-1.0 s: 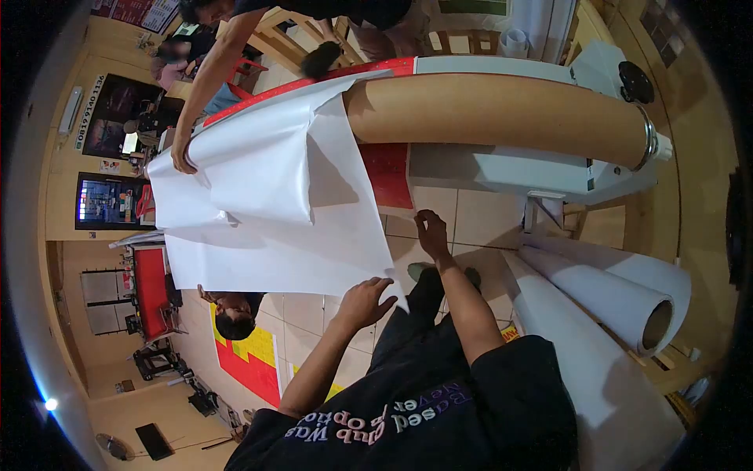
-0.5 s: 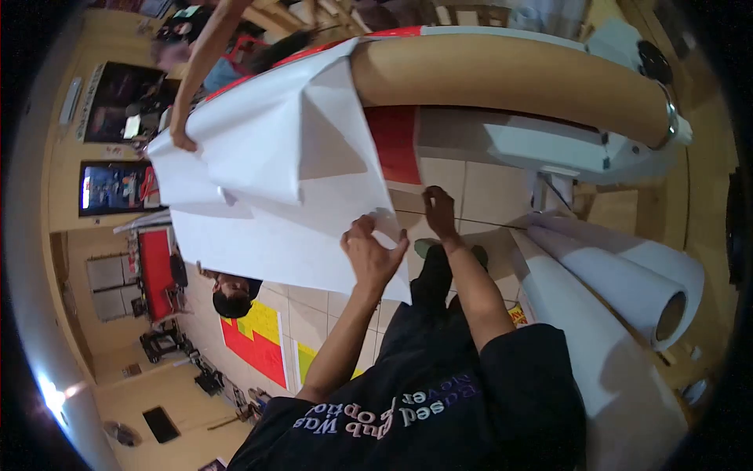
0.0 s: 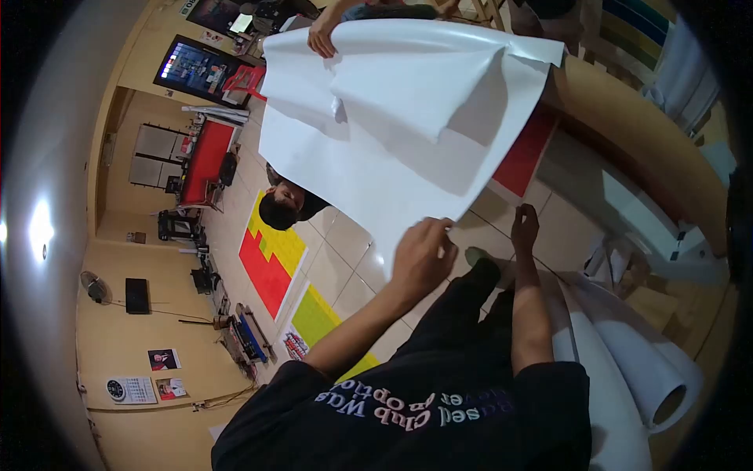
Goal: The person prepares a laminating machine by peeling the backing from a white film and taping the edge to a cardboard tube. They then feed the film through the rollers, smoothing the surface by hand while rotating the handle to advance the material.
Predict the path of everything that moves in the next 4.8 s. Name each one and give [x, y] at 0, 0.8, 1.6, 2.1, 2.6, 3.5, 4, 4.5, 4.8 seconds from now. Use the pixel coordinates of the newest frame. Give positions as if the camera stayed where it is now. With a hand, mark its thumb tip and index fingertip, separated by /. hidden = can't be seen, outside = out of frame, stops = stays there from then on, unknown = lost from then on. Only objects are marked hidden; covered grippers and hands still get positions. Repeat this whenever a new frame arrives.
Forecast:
large white film sheet: [394, 130] [290, 90] [227, 93] [208, 95] [207, 91] [212, 91] [221, 95] [392, 120] [406, 117]
red printed banner: [524, 153] [462, 127] [450, 117] [449, 122] [446, 121] [449, 122] [449, 120] [520, 150] [539, 159]
left hand: [448, 244]/[450, 226] [254, 137]/[285, 111] [296, 105]/[250, 78] [300, 104]/[262, 72] [300, 114]/[279, 84] [293, 97]/[303, 74] [295, 104]/[321, 86] [420, 257]/[415, 243] [445, 310]/[449, 278]
right hand: [520, 207]/[522, 205] [521, 205]/[523, 204] [529, 188]/[533, 188] [525, 196]/[528, 195] [522, 201]/[526, 200] [522, 203]/[525, 202] [520, 206]/[522, 205] stops

